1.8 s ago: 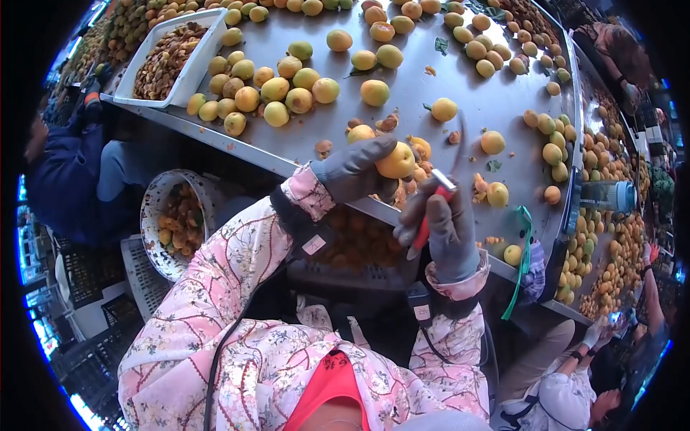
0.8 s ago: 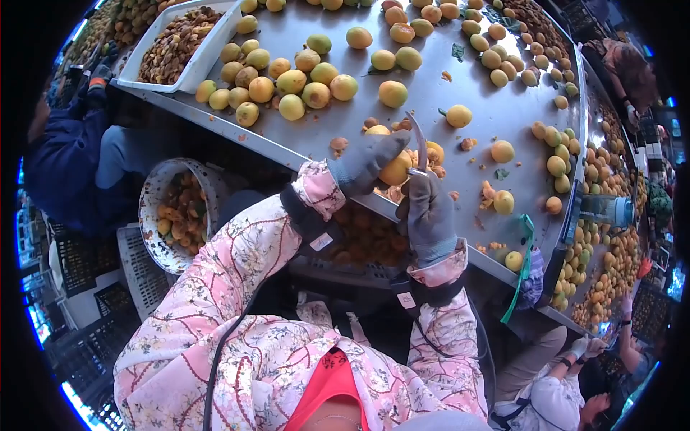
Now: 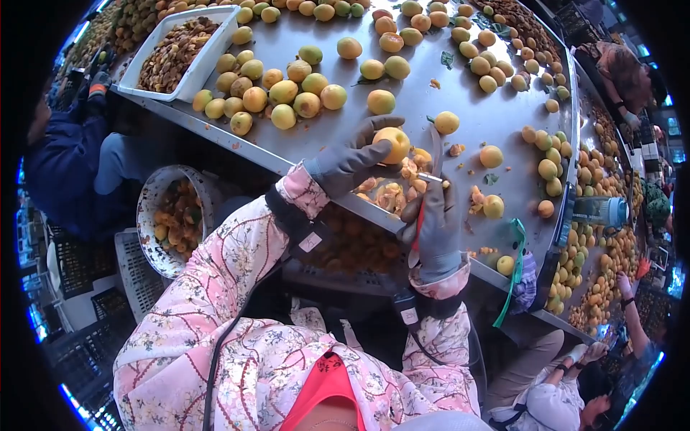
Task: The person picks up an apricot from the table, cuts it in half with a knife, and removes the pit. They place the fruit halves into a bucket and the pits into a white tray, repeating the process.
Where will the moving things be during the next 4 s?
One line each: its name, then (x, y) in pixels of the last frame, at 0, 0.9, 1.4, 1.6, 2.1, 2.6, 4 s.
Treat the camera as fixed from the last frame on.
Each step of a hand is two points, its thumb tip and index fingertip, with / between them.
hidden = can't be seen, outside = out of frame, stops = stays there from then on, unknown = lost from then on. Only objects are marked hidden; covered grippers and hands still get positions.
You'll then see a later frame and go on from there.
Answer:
red-handled knife with curved blade: (431, 183) (401, 188) (395, 179) (397, 180) (399, 174) (400, 172) (400, 166)
left hand: (390, 140)/(404, 130) (391, 136)/(395, 124) (384, 130)/(393, 127) (390, 143)/(400, 133) (393, 133)/(398, 129) (393, 129)/(402, 133) (386, 118)/(400, 134)
right hand: (433, 181)/(423, 170) (396, 196)/(408, 162) (393, 187)/(406, 156) (398, 187)/(403, 160) (401, 177)/(393, 179) (401, 175)/(393, 179) (395, 170)/(399, 174)

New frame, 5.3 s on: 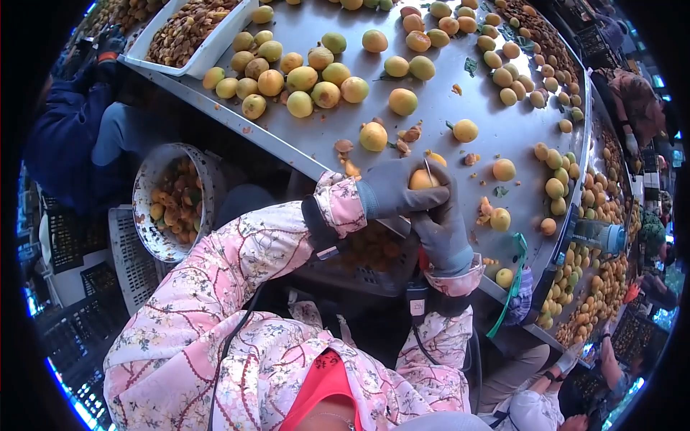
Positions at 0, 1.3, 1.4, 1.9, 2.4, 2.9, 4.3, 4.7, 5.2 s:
red-handled knife with curved blade: (430, 178) (379, 263) (374, 260) (497, 216) (496, 221) (480, 223) (458, 229) (451, 222) (459, 220)
yellow-orange apricot: (424, 182) (387, 141) (385, 144) (422, 183) (414, 175) (411, 177) (416, 173) (413, 169) (407, 169)
cut apricot half: hidden (378, 250) (342, 257) hidden hidden hidden hidden hidden hidden
left hand: (442, 198)/(431, 176) (389, 119)/(410, 136) (387, 122)/(409, 136) (426, 159)/(441, 174) (414, 154)/(426, 161) (415, 164)/(419, 164) (414, 146)/(424, 155) (414, 141)/(420, 151) (416, 143)/(422, 157)
right hand: (414, 209)/(428, 165) (382, 265)/(386, 212) (375, 279)/(374, 226) (533, 210)/(533, 196) (464, 195)/(455, 187) (455, 188)/(443, 181) (450, 188)/(429, 178) (436, 180)/(421, 173) (444, 182)/(423, 175)

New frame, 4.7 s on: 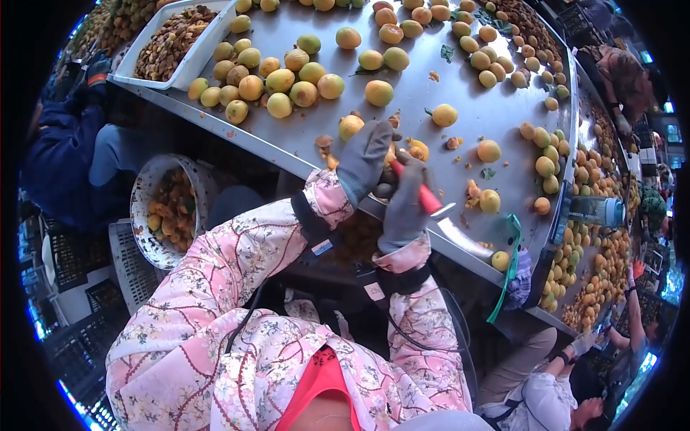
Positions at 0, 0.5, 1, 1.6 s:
red-handled knife with curved blade: (432, 204) (440, 201) (453, 212) (444, 216)
left hand: (387, 127)/(396, 138) (390, 129)/(399, 144) (388, 121)/(409, 125) (391, 129)/(404, 135)
right hand: (412, 163)/(398, 158) (420, 164)/(401, 160) (439, 168)/(420, 160) (432, 174)/(412, 162)

